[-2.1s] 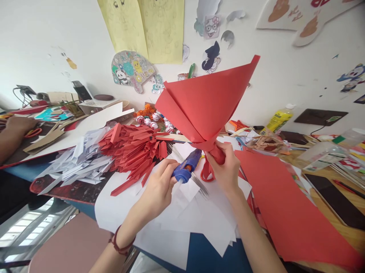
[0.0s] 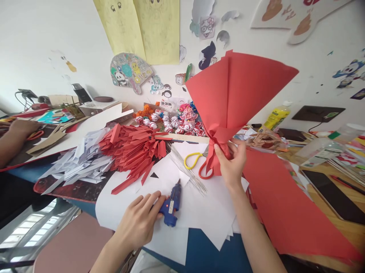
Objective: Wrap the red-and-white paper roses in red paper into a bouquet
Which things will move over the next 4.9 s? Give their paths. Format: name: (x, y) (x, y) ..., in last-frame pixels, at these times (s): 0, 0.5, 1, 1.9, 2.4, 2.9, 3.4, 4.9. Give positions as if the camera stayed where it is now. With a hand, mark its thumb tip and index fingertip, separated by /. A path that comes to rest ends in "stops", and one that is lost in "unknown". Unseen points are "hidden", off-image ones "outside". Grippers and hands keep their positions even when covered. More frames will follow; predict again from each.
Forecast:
red paper-wrapped rose bouquet: (228, 105) (226, 104) (215, 104) (210, 106) (213, 103) (212, 104) (211, 105) (211, 102)
blue hot glue gun: (172, 206) (166, 183) (154, 194) stops
left hand: (160, 211)/(166, 197) (162, 190)/(164, 174) (198, 152)/(199, 154) (199, 152)/(199, 153) (200, 151)/(201, 152) (203, 152)/(202, 156) (204, 154)/(202, 158) (201, 157)/(201, 165)
right hand: (216, 146)/(227, 139) (216, 147)/(224, 141) (207, 155)/(215, 148) (205, 157)/(211, 150) (203, 160)/(213, 150) (207, 156)/(216, 153) (208, 155)/(217, 154) (207, 161)/(215, 155)

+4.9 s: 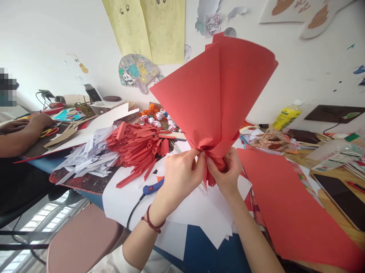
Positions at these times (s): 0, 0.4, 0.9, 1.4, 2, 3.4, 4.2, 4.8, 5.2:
red paper-wrapped rose bouquet: (212, 100) (211, 102) (210, 106) (210, 102) (208, 109) (213, 105) (216, 109) stops
left hand: (201, 155)/(201, 163) (202, 155)/(200, 164) (202, 154)/(199, 165) (202, 152)/(198, 161) (201, 156)/(206, 156) (202, 153)/(208, 148) (206, 152)/(210, 146) (205, 151)/(210, 147) (207, 152)/(206, 154)
right hand: (207, 159)/(216, 154) (205, 159)/(217, 155) (206, 157)/(217, 157) (208, 157)/(215, 155) (208, 155)/(214, 150) (214, 156)/(216, 155) stops

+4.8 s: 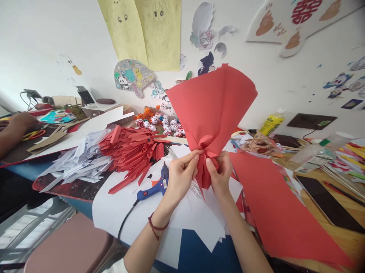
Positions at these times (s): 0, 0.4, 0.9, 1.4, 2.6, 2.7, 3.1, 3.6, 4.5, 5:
red paper-wrapped rose bouquet: (210, 116) (208, 115) (204, 117) (206, 117) (211, 116) (212, 116) (213, 116) (224, 118) (221, 124) (223, 120)
left hand: (199, 155)/(204, 151) (201, 156)/(200, 158) (197, 152)/(191, 158) (202, 152)/(188, 158) (203, 149)/(190, 155) (203, 149)/(191, 155) (203, 148)/(191, 154) (212, 142)/(202, 149) (212, 148)/(204, 138) (210, 154)/(203, 139)
right hand: (206, 159)/(211, 158) (205, 160)/(210, 159) (205, 161)/(209, 160) (202, 165)/(209, 162) (204, 164)/(211, 161) (205, 164)/(212, 161) (205, 163)/(213, 161) (214, 155)/(220, 159) (215, 155)/(220, 146) (215, 151)/(216, 142)

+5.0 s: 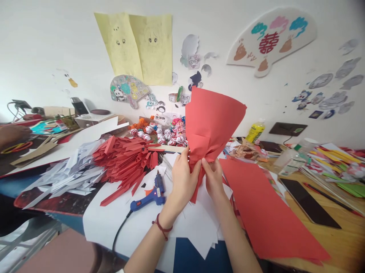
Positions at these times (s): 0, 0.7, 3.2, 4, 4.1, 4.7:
red paper-wrapped rose bouquet: (209, 130) (214, 131) (204, 142) (192, 133) (192, 132) (209, 135)
left hand: (199, 161)/(193, 148) (196, 170)/(199, 156) (199, 173)/(198, 171) (191, 157)/(190, 157) (193, 159)/(191, 159) (196, 162)/(186, 146)
right hand: (203, 158)/(205, 150) (203, 161)/(199, 157) unknown

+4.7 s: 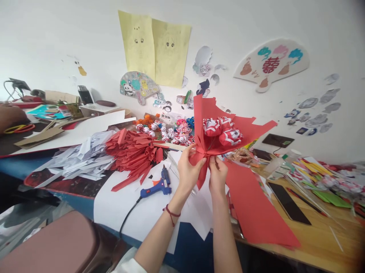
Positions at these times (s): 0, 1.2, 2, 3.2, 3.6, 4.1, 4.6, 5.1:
red paper-wrapped rose bouquet: (218, 136) (200, 130) (199, 131) (204, 130) (206, 129) (207, 129) (198, 128) (203, 128)
left hand: (204, 158)/(196, 144) (207, 157)/(204, 152) (202, 156)/(199, 148) (202, 155)/(197, 145) (203, 154)/(199, 146) (203, 154)/(199, 148) (198, 153)/(194, 149) (201, 154)/(197, 145)
right hand: (212, 156)/(207, 155) (213, 161)/(214, 156) (208, 154)/(210, 154) (208, 154)/(208, 156) (212, 153)/(212, 156) (213, 155)/(209, 153) (208, 156)/(201, 151) (206, 150)/(209, 152)

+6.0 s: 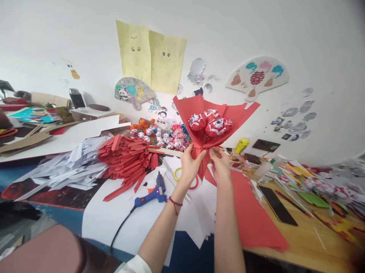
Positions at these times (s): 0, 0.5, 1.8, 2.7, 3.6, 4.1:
red paper-wrapped rose bouquet: (209, 127) (209, 126) (219, 133) (216, 133) (204, 130) (205, 129)
left hand: (206, 151)/(201, 143) (206, 144)/(203, 139) (211, 148)/(208, 141) (210, 152)/(209, 143) (208, 151)/(208, 148) (210, 152)/(209, 148)
right hand: (210, 149)/(211, 151) (209, 143)/(208, 142) (212, 149)/(211, 147) stops

